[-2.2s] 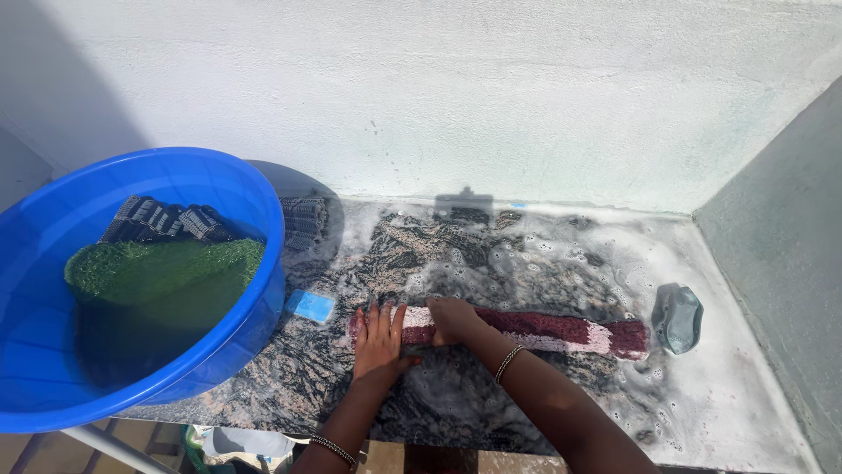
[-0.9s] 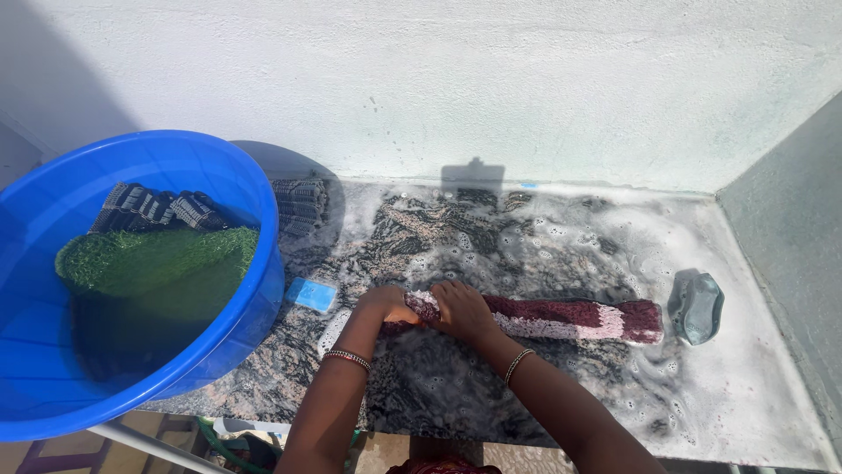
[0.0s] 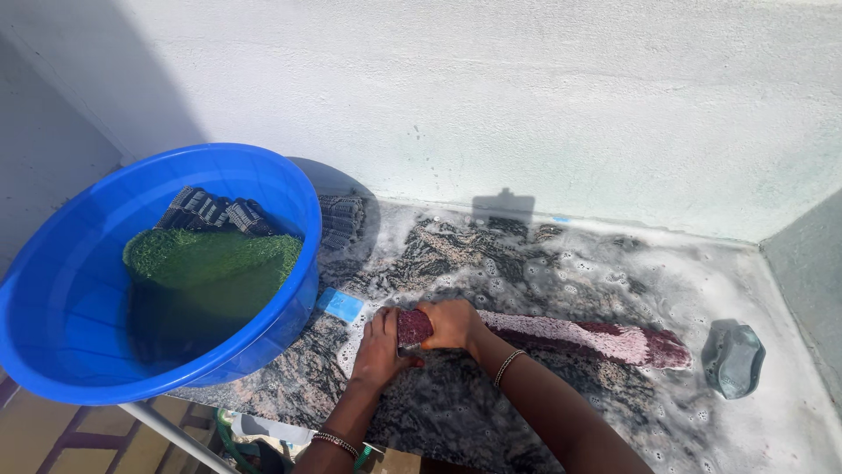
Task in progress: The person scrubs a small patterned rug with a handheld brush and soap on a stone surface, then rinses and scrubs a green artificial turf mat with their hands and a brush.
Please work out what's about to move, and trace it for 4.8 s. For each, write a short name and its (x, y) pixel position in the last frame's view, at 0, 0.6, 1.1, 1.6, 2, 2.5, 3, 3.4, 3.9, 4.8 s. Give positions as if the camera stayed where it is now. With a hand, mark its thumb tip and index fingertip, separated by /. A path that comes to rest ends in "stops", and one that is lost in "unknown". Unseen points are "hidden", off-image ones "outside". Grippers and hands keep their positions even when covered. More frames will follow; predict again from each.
rolled maroon and pink rug: (533, 332) (534, 332) (533, 327) (536, 333) (534, 333) (528, 339) (520, 317) (375, 171) (362, 200) (362, 200)
left hand: (418, 369)/(392, 308) (417, 338)/(393, 324) (414, 345)/(393, 320) (406, 347)/(389, 309) (416, 342)/(391, 317) (450, 349)/(447, 341) (457, 297)/(454, 299) (384, 178)/(351, 169) (238, 216)/(227, 209) (238, 295)/(227, 309)
right hand: (425, 348)/(420, 313) (418, 333)/(425, 307) (421, 337)/(424, 305) (420, 343)/(423, 311) (433, 361)/(431, 309) (602, 379)/(616, 335) (591, 379)/(612, 341) (439, 233)/(455, 197) (280, 244)/(279, 229) (260, 279)/(258, 261)

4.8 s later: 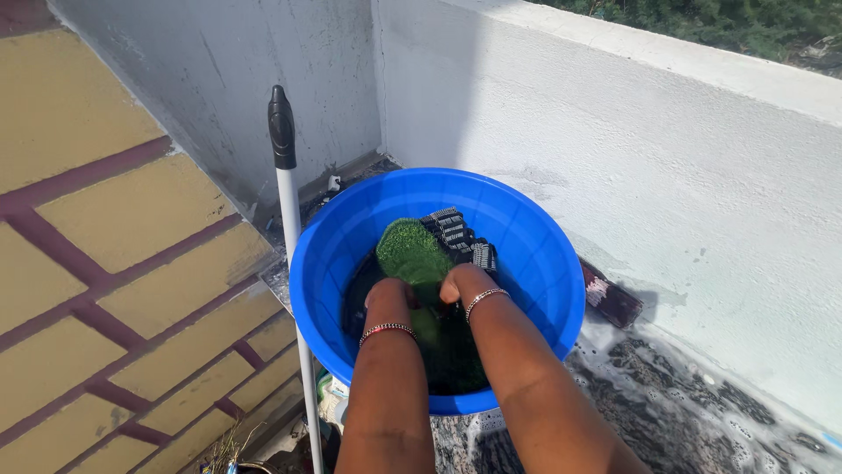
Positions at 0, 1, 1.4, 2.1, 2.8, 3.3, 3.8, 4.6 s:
green artificial turf mat: (424, 283) (432, 248) (423, 303) (419, 301) (452, 270) (643, 352) outside outside
left hand: (417, 308)/(399, 313) (384, 213)/(357, 205) (393, 306)/(382, 285) (402, 294)/(385, 289) (370, 219)/(341, 228) (500, 201)/(502, 181) (700, 370)/(704, 340) outside
right hand: (448, 309)/(448, 289) (444, 226)/(445, 195) (439, 312)/(421, 280) (449, 316)/(450, 281) (452, 244)/(467, 214) (724, 289)/(711, 253) outside outside

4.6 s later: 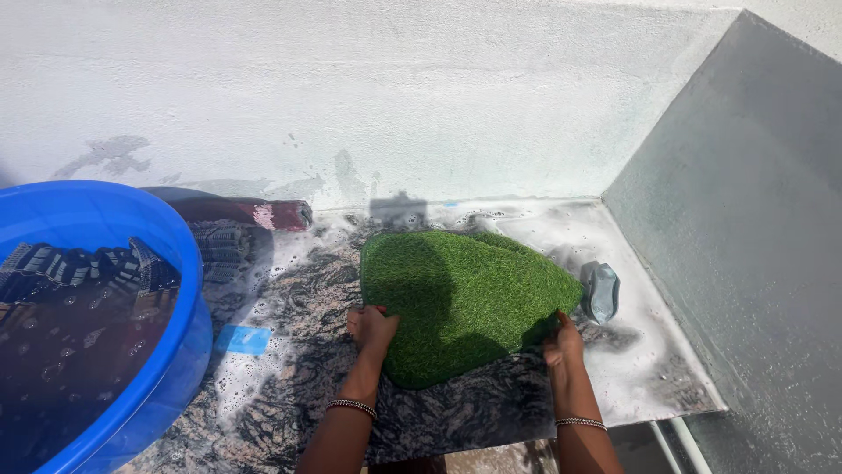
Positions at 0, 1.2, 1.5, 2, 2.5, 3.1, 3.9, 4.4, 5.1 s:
green artificial turf mat: (460, 300) (422, 301) (420, 318) (409, 310) (424, 293) (436, 285) stops
blue soap bar: (243, 340) (243, 340) (243, 340) (243, 340) (243, 340) (243, 340) (247, 338) (328, 303) (341, 299)
left hand: (398, 319)/(380, 311) (330, 331)/(304, 301) (361, 313)/(343, 285) (368, 314)/(346, 284) (365, 312)/(346, 287) (353, 325)/(338, 299) (340, 320)/(325, 299) (321, 321)/(308, 300) (319, 321)/(305, 304)
right hand: (560, 308)/(556, 309) (548, 287)/(553, 277) (536, 291)/(549, 276) (475, 277)/(447, 269) (474, 242)/(488, 225) (384, 276)/(388, 255) (249, 344)/(250, 316) (325, 310)/(324, 288) (332, 314)/(337, 285)

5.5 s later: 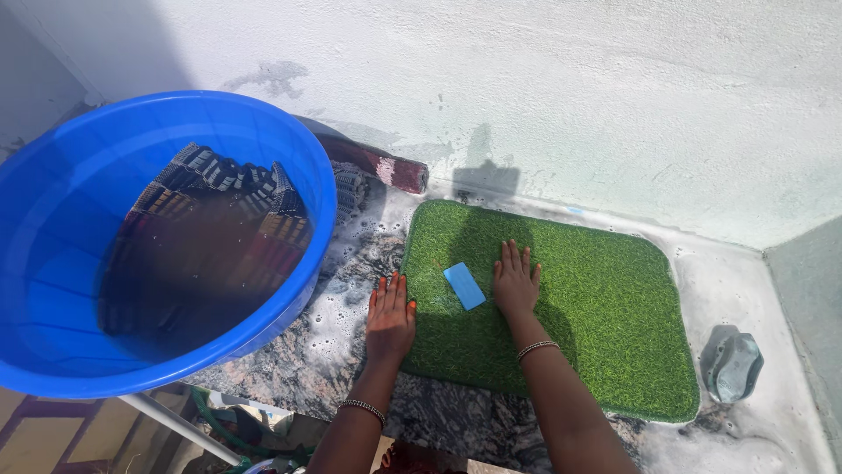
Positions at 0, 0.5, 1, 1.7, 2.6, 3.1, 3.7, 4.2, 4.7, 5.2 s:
blue soap bar: (463, 286) (458, 286) (528, 268) (519, 283) (508, 345) (508, 343) (493, 338) (443, 328) (435, 326) hidden
left hand: (410, 303)/(399, 277) (407, 298)/(399, 276) (407, 299)/(398, 277) (408, 299)/(398, 278) (406, 303)/(401, 281) (406, 306)/(402, 280) (406, 309)/(401, 283) (406, 310)/(402, 283) (410, 271)/(405, 247) (408, 262)/(399, 243)
right hand: (496, 263)/(505, 241) (409, 298)/(410, 270) (521, 269)/(535, 253) (501, 298)/(507, 273) (585, 323)/(614, 312) (448, 340)/(457, 311) (480, 350)/(509, 322) (493, 279)/(501, 256) (421, 355)/(422, 318) (404, 266)/(404, 239)

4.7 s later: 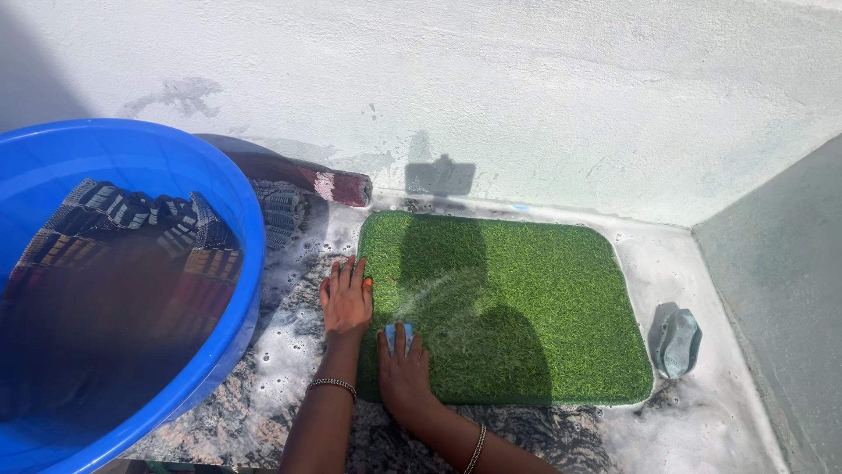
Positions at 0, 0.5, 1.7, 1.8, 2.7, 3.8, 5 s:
blue soap bar: (399, 337) hidden hidden hidden (538, 265) (480, 300) (562, 377)
left hand: (368, 282)/(360, 258) (365, 273)/(354, 254) (365, 276)/(362, 249) (366, 275)/(362, 248) (376, 280)/(369, 249) (458, 309)/(452, 283) (477, 311)/(467, 282)
right hand: (388, 367)/(385, 330) (361, 277)/(358, 250) (460, 240)/(480, 224) (410, 253)/(427, 232) (434, 307)/(452, 281) (466, 303)/(484, 284) (514, 370)/(518, 342)

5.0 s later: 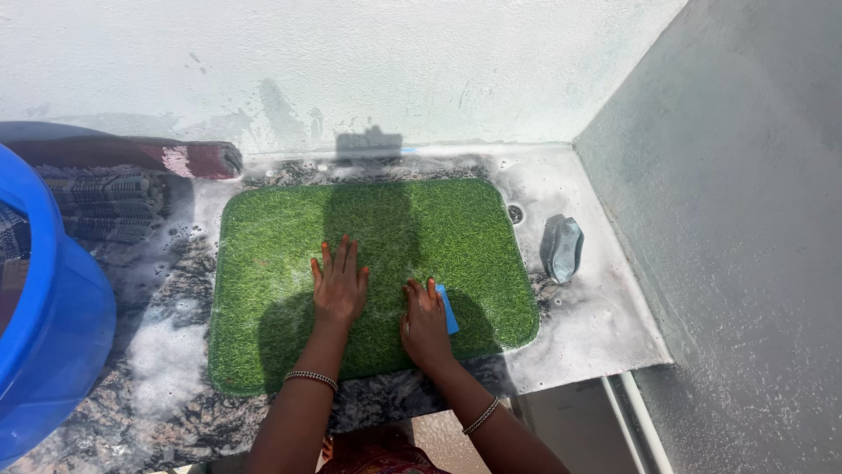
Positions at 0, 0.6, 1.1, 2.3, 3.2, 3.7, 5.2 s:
blue soap bar: (445, 309) (458, 268) (527, 281) (383, 241) (437, 184) (369, 196) (495, 237)
left hand: (361, 266)/(346, 240) (366, 270)/(356, 244) (366, 270)/(355, 243) (366, 247)/(354, 222) (363, 245)/(353, 219) (365, 245)/(350, 215) (423, 298)/(407, 264)
right hand: (406, 314)/(405, 286) (447, 270)/(467, 249) (512, 285)/(534, 266) (382, 251)/(388, 226) (435, 193)/(445, 171) (362, 208)/(373, 181) (489, 245)/(501, 223)

